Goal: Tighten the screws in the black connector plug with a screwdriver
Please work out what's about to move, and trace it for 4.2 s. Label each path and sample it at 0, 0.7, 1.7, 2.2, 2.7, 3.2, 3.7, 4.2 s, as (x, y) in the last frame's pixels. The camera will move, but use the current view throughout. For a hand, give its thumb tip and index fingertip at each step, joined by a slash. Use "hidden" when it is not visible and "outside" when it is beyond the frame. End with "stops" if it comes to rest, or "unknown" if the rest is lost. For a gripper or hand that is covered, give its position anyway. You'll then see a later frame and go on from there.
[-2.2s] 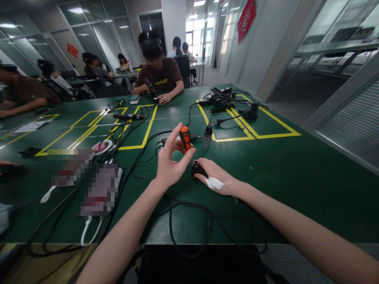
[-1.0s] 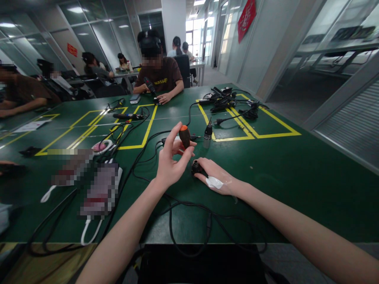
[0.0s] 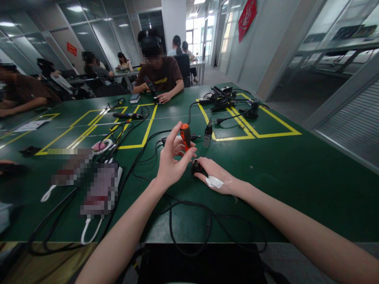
left hand: (195, 151)/(180, 122) (188, 149)/(177, 121) (191, 147)/(186, 126) (187, 146)/(176, 119) (192, 147)/(179, 122) (189, 146)/(179, 122) stops

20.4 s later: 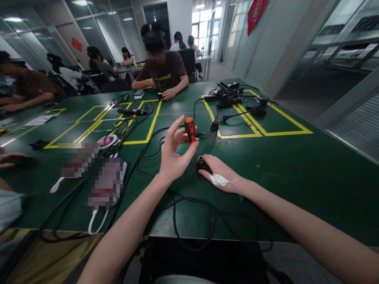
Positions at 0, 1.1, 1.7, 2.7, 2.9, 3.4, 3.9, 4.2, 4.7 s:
left hand: (199, 145)/(184, 118) (201, 145)/(187, 118) (198, 144)/(185, 117) (196, 144)/(184, 115) (201, 145)/(186, 116) (201, 146)/(188, 117) (195, 145)/(183, 115) (200, 147)/(188, 115) (202, 152)/(193, 118)

